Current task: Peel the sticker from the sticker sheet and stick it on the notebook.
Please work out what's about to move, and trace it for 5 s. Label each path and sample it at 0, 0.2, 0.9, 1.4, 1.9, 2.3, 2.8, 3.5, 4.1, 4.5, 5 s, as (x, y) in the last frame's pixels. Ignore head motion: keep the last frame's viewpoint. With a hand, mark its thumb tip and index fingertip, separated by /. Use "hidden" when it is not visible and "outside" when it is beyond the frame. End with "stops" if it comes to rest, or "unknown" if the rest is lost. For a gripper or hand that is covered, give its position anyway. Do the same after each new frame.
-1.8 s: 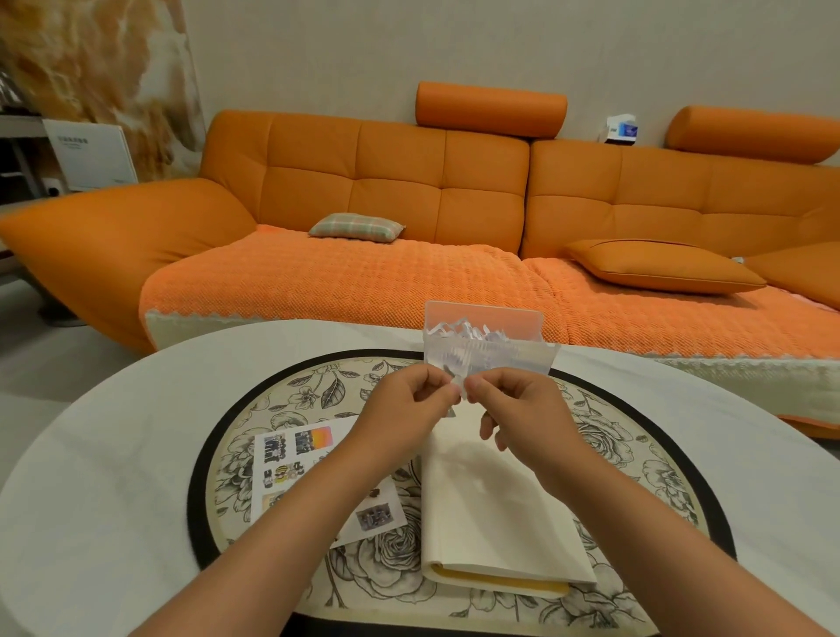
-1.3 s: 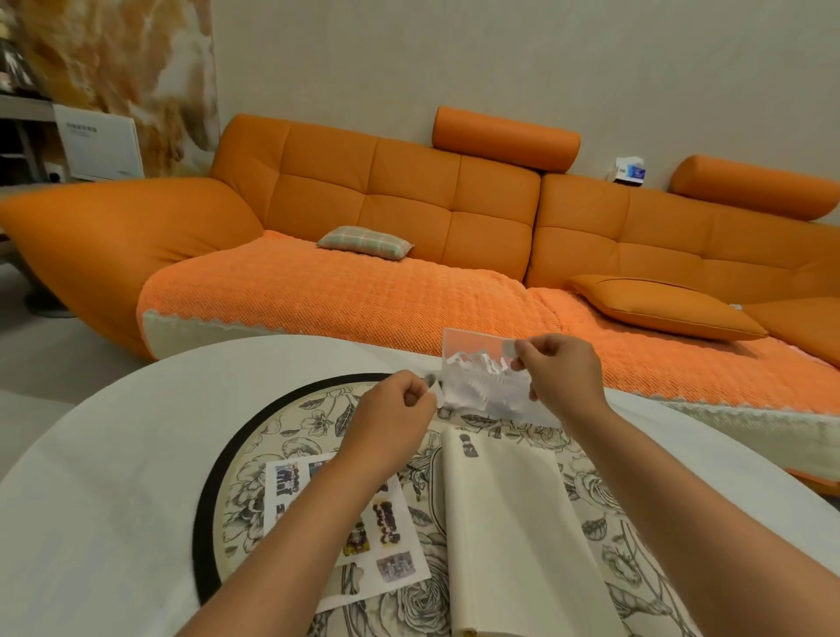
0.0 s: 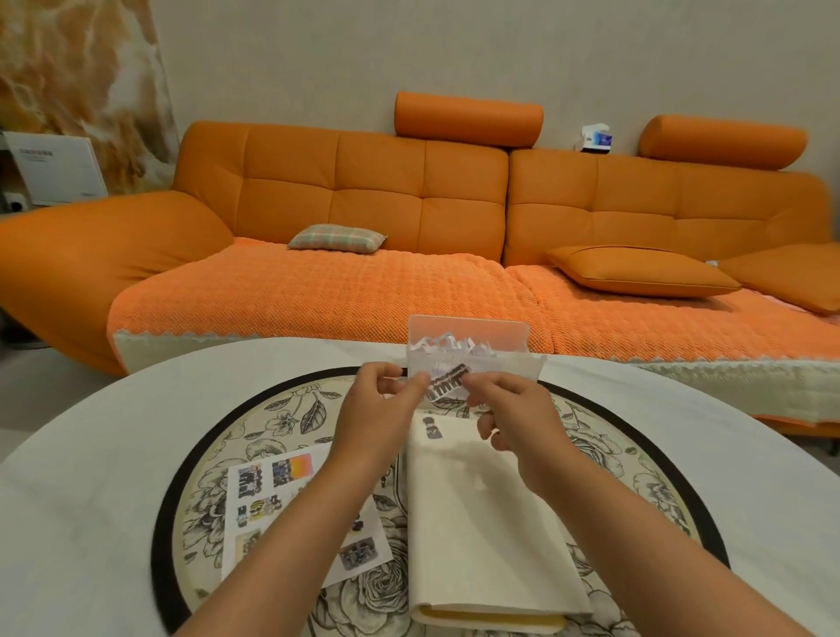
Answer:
black rectangular text sticker: (448, 381) (452, 384) (461, 413) (482, 435) (473, 435) (468, 438) stops
left hand: (422, 365)/(406, 370) (433, 383)/(432, 395) (441, 399)/(440, 402) (438, 432)/(439, 400) (440, 431)/(442, 403) (444, 435)/(454, 400) (459, 460)/(465, 433) (456, 458)/(458, 418) (453, 459)/(464, 420) (456, 454)/(455, 434) (396, 461)/(407, 428)
right hand: (465, 378)/(463, 389) (473, 380)/(462, 395) (458, 398)/(466, 410) (477, 424)/(489, 434) (457, 422)/(487, 433) (449, 432)/(474, 429) (480, 453)/(467, 449) (478, 474)/(482, 427) (473, 480)/(469, 427) (484, 480)/(475, 430) (448, 470)/(437, 433)

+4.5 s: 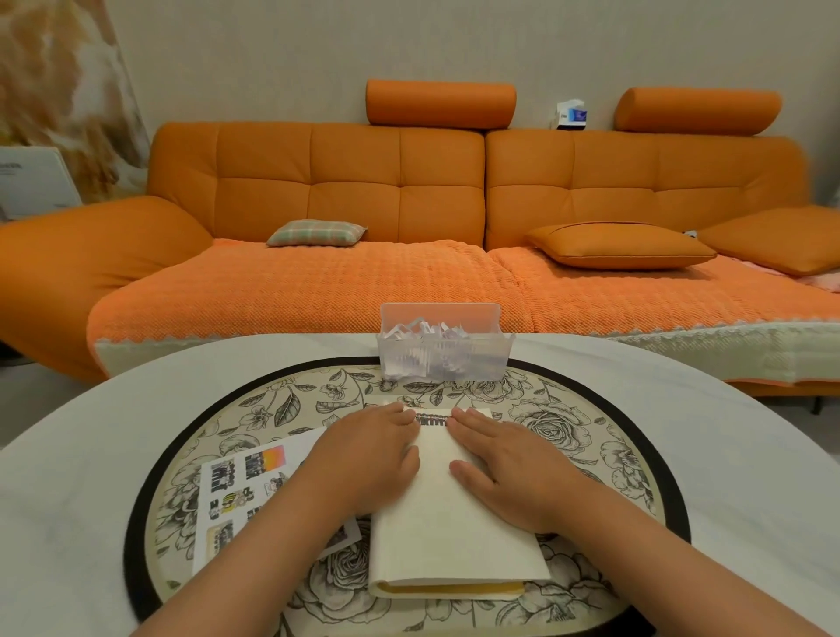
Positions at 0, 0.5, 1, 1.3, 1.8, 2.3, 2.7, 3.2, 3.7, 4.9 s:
white sticker sheet: (265, 496) (265, 496) (269, 514) (259, 508) (249, 492) (218, 527) (236, 483) (243, 518) (244, 460) (262, 465)
dark bubble-lettering sticker: hidden hidden (315, 511) (300, 503) (274, 490) (245, 475) (255, 427) (249, 455) (230, 388) (250, 409)
pink and orange sunset sticker: (265, 461) (265, 462) (264, 463) (265, 453) (283, 443) hidden hidden hidden (297, 487) (318, 486)
left hand: (421, 434)/(425, 416) (362, 445)/(373, 413) (256, 592)/(259, 461) (244, 537)/(264, 500) (211, 543)/(215, 510) (209, 448)/(210, 390) (204, 431)/(207, 411) (237, 439)/(252, 404) (222, 403)/(243, 407) (245, 427)/(267, 424)
right hand: (452, 457)/(445, 411) (410, 450)/(402, 415) (286, 568)/(282, 477) (251, 585)/(268, 492) (315, 504)/(289, 509) (286, 476)/(253, 494) (328, 427)/(282, 395) (273, 453)/(275, 422) (223, 434)/(221, 419) (261, 420)/(249, 434)

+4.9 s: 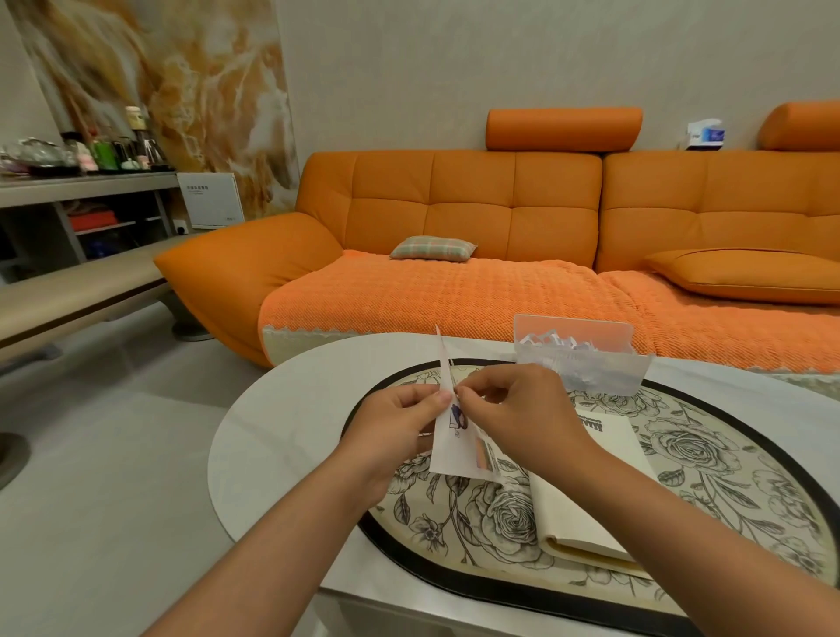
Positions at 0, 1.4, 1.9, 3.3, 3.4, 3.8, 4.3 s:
white sticker sheet: (455, 427) (457, 423) (456, 429) (414, 397) (414, 398) (422, 363) (425, 351)
dark bubble-lettering sticker: (453, 381) (453, 374) (467, 376) (403, 385) (407, 376) (419, 383) (430, 389)
pink and orange sunset sticker: (483, 456) (483, 459) (444, 470) hidden hidden hidden hidden
left hand: (448, 395)/(461, 395) (438, 391)/(448, 390) (423, 389)/(431, 394) (389, 357)/(388, 357) (389, 357)/(384, 351) (393, 358)/(389, 355) (407, 393)/(415, 361)
right hand: (463, 390)/(455, 400) (454, 386)/(454, 394) (483, 371)/(482, 386) (419, 400)/(416, 397) (416, 379)/(422, 389) (428, 392)/(428, 394) (429, 389)/(443, 393)

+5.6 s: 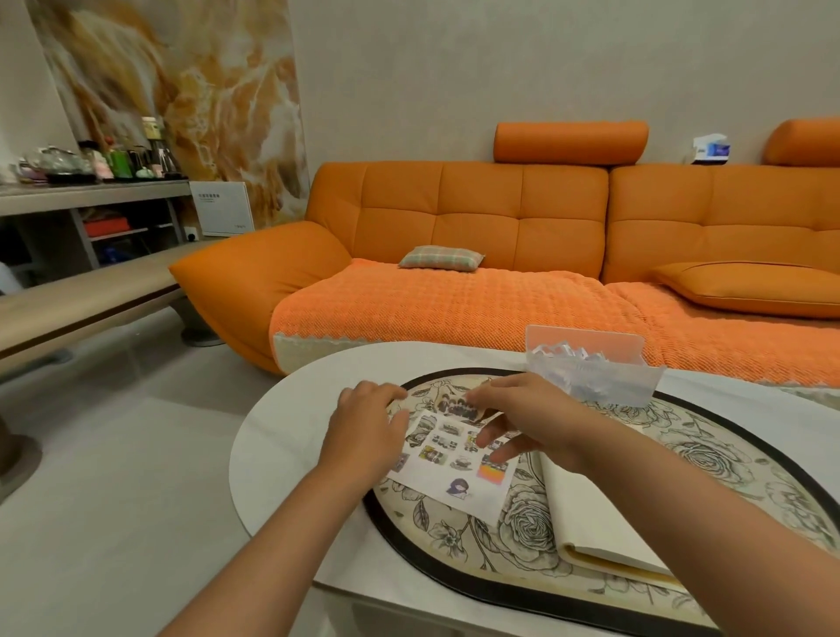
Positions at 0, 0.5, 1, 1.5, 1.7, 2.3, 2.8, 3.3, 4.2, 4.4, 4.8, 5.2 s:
white sticker sheet: (453, 460) (472, 449) stops
dark bubble-lettering sticker: (461, 408) (501, 397) (594, 401) (598, 427) (580, 432) (576, 439) (567, 440) (576, 444) stops
left hand: (407, 403)/(406, 389) (487, 389)/(487, 411) (573, 389)/(574, 400) (547, 422)/(558, 394) (561, 443)/(559, 395) (567, 429)/(558, 396) (554, 422)/(550, 388) (573, 446)/(562, 425) (579, 446)/(566, 421) (575, 449)/(556, 433) (574, 452)/(572, 453) (559, 438)/(557, 419)
right hand: (468, 397)/(464, 407) (505, 399)/(504, 394) (604, 388)/(606, 397) (608, 422)/(615, 433) (582, 424)/(594, 437) (569, 430)/(584, 441) (567, 433)/(579, 413) (587, 453)/(573, 445) (602, 465)/(587, 462) (608, 468)/(592, 467) (608, 466)/(590, 468) (591, 449)/(574, 433)

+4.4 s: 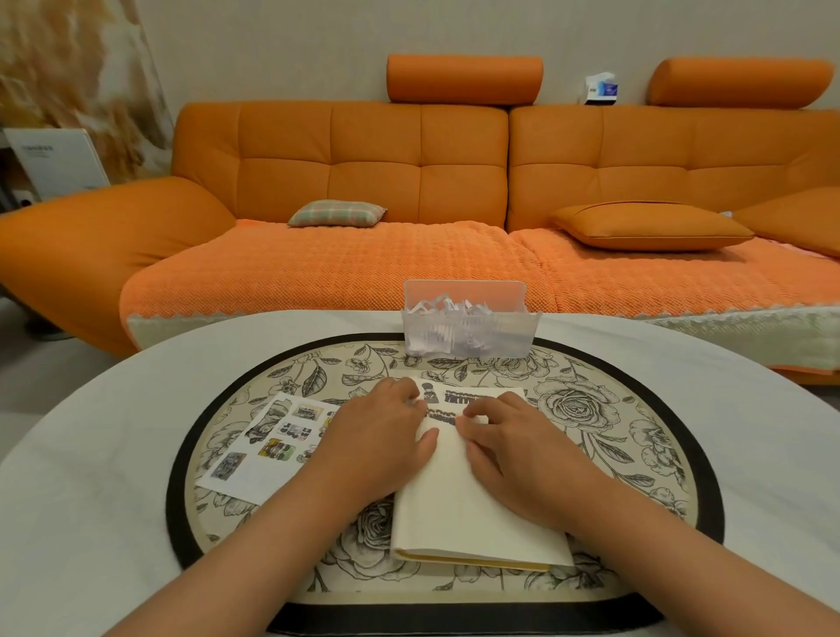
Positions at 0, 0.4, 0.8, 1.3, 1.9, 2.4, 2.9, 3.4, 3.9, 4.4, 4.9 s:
white sticker sheet: (278, 449) (278, 449) (278, 449) (278, 449) (256, 477) (256, 505) (214, 504) (247, 480) (226, 479) stops
pink and orange sunset sticker: (347, 460) (347, 460) (347, 460) (347, 460) (341, 457) (335, 454) (309, 393) (286, 361) (274, 360) (257, 359) (260, 360)
left hand: (437, 420)/(423, 402) (435, 423)/(439, 422) (416, 411)/(418, 388) (304, 470)/(295, 403) (292, 493)/(287, 435) (310, 476)/(312, 413) (275, 398)/(282, 376) (276, 396)/(280, 387) (272, 388)/(284, 381) stops
right hand: (469, 438)/(461, 435) (468, 435)/(459, 436) (450, 419)/(437, 401) (320, 452)/(316, 417) (294, 491)/(317, 402) (305, 479)/(311, 384) (299, 385)/(310, 326) (282, 384)/(277, 376) (273, 377)/(278, 367) (268, 376)/(262, 381) (278, 373)/(271, 383)

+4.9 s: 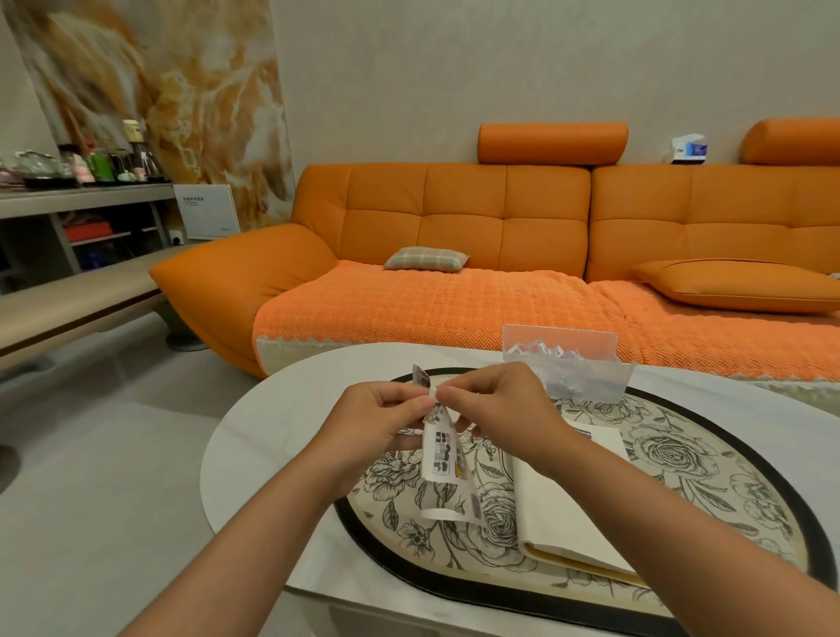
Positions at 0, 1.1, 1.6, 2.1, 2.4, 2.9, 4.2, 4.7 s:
white sticker sheet: (446, 452) (448, 453) (443, 455) (446, 454) (432, 458) (433, 452) (430, 444) (430, 444)
pink and orange sunset sticker: (424, 378) (435, 383) (436, 381) (454, 382) (472, 375) (478, 360) (508, 409) (525, 408)
left hand: (430, 401)/(441, 399) (428, 406)/(437, 409) (428, 401)/(439, 405) (416, 403)/(427, 410) (413, 403)/(425, 411) (401, 405)/(383, 387) (518, 407)/(519, 409) (536, 409)/(541, 409)
right hand: (439, 388)/(433, 396) (440, 389)/(441, 397) (436, 384)/(440, 393) (472, 362)/(470, 377) (495, 358)/(483, 371) (502, 346)/(494, 356) (534, 405)/(528, 420) (553, 409)/(547, 422)

